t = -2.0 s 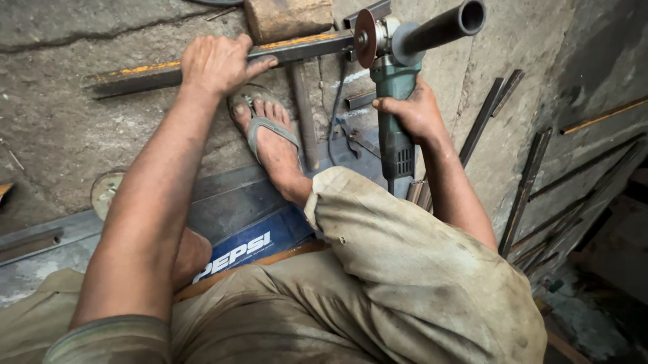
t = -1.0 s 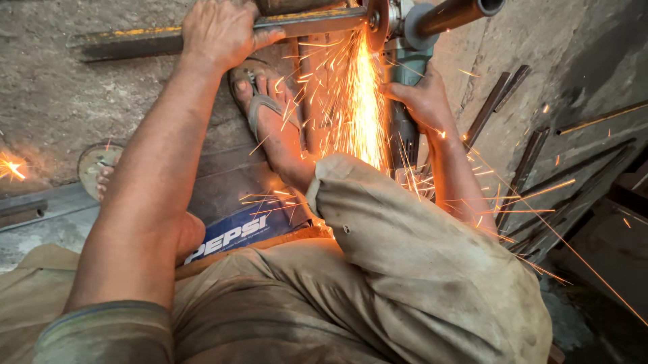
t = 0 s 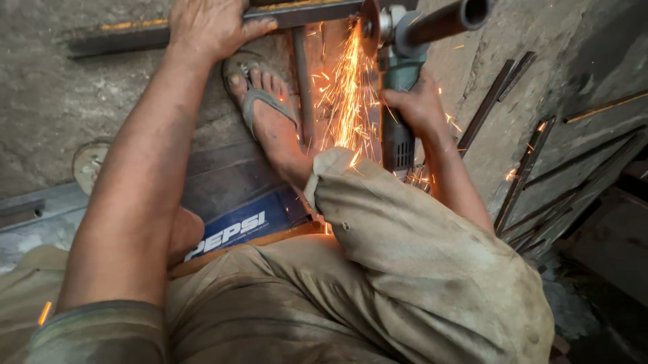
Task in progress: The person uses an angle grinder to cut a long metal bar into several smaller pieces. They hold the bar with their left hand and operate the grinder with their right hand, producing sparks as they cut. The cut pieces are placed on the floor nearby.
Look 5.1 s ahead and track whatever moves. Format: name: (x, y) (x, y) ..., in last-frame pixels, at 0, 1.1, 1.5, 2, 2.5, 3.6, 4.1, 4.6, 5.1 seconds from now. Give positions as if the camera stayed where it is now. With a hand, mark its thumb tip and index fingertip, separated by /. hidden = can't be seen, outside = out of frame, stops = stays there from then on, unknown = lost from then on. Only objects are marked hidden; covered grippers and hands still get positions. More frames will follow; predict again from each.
green angle grinder: (401, 73) (398, 89) (394, 86) (394, 87) (395, 85) (398, 80) (397, 76) (393, 76) (412, 98)
long square metal bar: (233, 24) (241, 32) (242, 32) (237, 33) (237, 34) hidden hidden (212, 40) (238, 31)
left hand: (275, 29)/(241, 5) (269, 20)/(236, 14) (268, 22)/(232, 15) (268, 20)/(231, 12) (269, 22)/(235, 23) unknown
right hand: (384, 96)/(394, 77) (379, 112)/(395, 86) (374, 108)/(391, 81) (375, 108)/(390, 86) (374, 107)/(389, 82) (377, 102)/(388, 81) (372, 98)/(384, 76) (373, 104)/(385, 84) (395, 112)/(407, 94)

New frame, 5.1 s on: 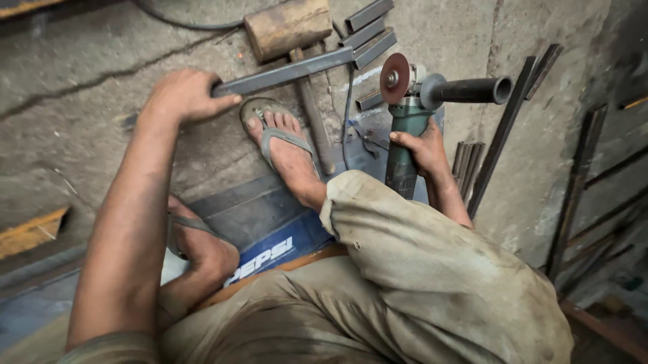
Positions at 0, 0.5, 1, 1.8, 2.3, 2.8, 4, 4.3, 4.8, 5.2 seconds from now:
green angle grinder: (409, 119) (401, 119) (403, 118) (391, 101) (386, 101) (387, 100) (386, 93) (387, 90) (389, 86) (386, 91)
long square metal bar: (243, 87) (275, 76) (279, 75) (275, 74) (277, 73) (276, 74) (270, 75) stops
left hand: (239, 103)/(217, 90) (249, 70)/(246, 58) (257, 98)/(239, 79) (270, 95)/(233, 76) (263, 93)/(238, 77) (266, 92)/(240, 77) (269, 90)/(242, 77) (270, 91)/(242, 79) (270, 87)/(243, 77) (267, 92)/(241, 79)
right hand: (394, 134)/(404, 116) (384, 135)/(394, 113) (385, 136)/(398, 111) (376, 124)/(389, 101) (371, 124)/(383, 97) (371, 122)/(383, 100) (370, 116)/(380, 93) stops

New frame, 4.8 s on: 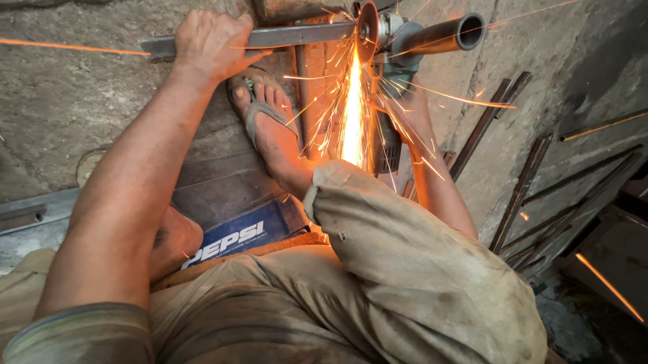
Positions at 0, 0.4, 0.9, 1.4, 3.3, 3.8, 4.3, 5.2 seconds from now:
green angle grinder: (397, 73) (391, 78) (399, 90) (401, 83) (401, 70) (401, 73) (395, 86) (397, 76)
left hand: (269, 51)/(239, 33) (264, 55)/(237, 35) (262, 74)/(232, 40) (279, 62)/(248, 39) unknown
right hand: (373, 98)/(385, 72) (370, 100)/(383, 75) (380, 110)/(395, 82) (382, 104)/(395, 77) (380, 92)/(388, 66) (381, 97)/(388, 76) (374, 109)/(387, 84) (377, 102)/(392, 71)

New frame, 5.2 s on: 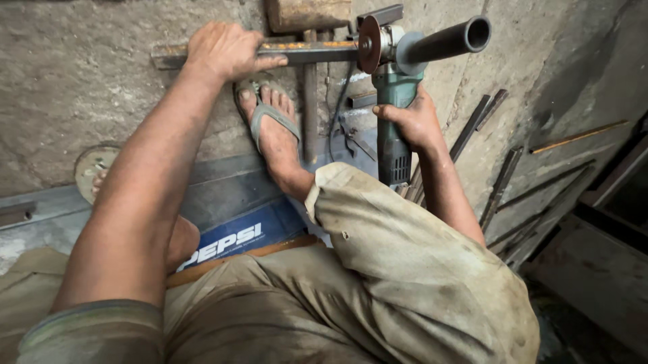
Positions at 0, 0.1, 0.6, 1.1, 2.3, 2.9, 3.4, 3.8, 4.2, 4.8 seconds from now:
green angle grinder: (396, 86) (396, 85) (392, 86) (394, 85) (394, 84) (393, 88) (385, 103) (387, 116) (385, 110) (382, 98)
long square metal bar: (279, 54) (279, 53) (277, 52) (278, 51) hidden hidden hidden (280, 37) (283, 37) (276, 42)
right hand: (377, 109)/(391, 81) (377, 110)/(391, 85) (375, 110)/(389, 87) (377, 108)/(390, 84) (376, 106)/(384, 83) (371, 108)/(383, 86) (369, 125)/(378, 103) (371, 133)/(384, 113) (368, 128)/(383, 103) (365, 117)/(379, 93)

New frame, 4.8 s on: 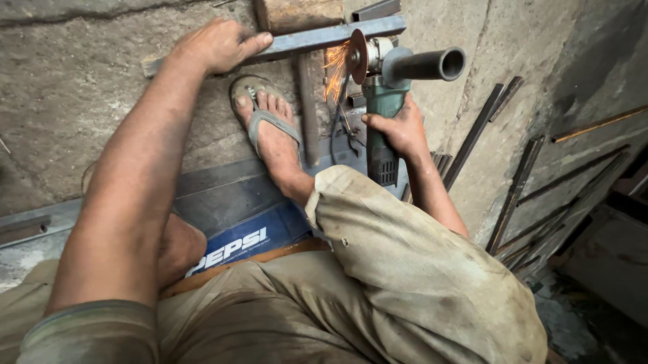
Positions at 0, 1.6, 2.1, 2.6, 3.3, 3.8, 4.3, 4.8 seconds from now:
green angle grinder: (385, 97) (386, 96) (389, 86) (386, 100) (402, 119) (400, 118) (397, 118) (390, 104)
long square metal bar: (275, 45) hidden hidden hidden (285, 45) (297, 55) (308, 49) (307, 46)
right hand: (367, 117)/(382, 92) (368, 114)/(377, 94) (367, 107)/(378, 89) (367, 116)/(383, 91) (383, 134)/(396, 117) (383, 133)/(395, 115) (382, 133)/(393, 113) (373, 122)/(389, 101)

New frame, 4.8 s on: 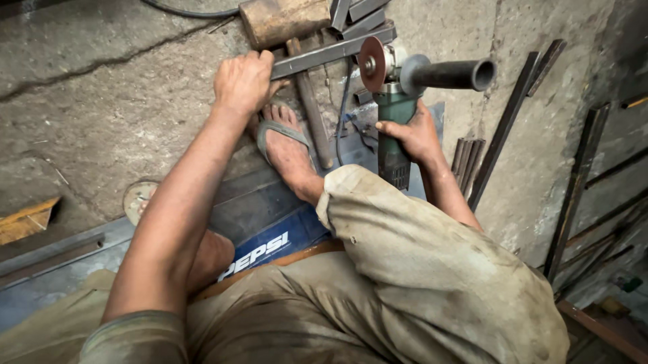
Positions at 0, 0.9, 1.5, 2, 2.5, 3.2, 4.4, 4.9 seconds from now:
green angle grinder: (396, 105) (388, 100) (391, 100) (391, 91) (392, 92) (394, 85) (397, 97) (392, 94)
left hand: (285, 84)/(262, 67) (281, 80)/(260, 67) (285, 78)/(261, 65) (288, 78)/(263, 65) (287, 79)/(262, 67) (287, 74)/(263, 55) (284, 90)/(260, 60) (264, 77)/(263, 70)
right hand: (380, 126)/(395, 101) (373, 121)/(385, 96) (374, 122)/(386, 98) (374, 116)/(386, 91) (374, 116)/(384, 92) (373, 111)/(383, 88) (380, 117)/(393, 91) (375, 114)/(390, 89)

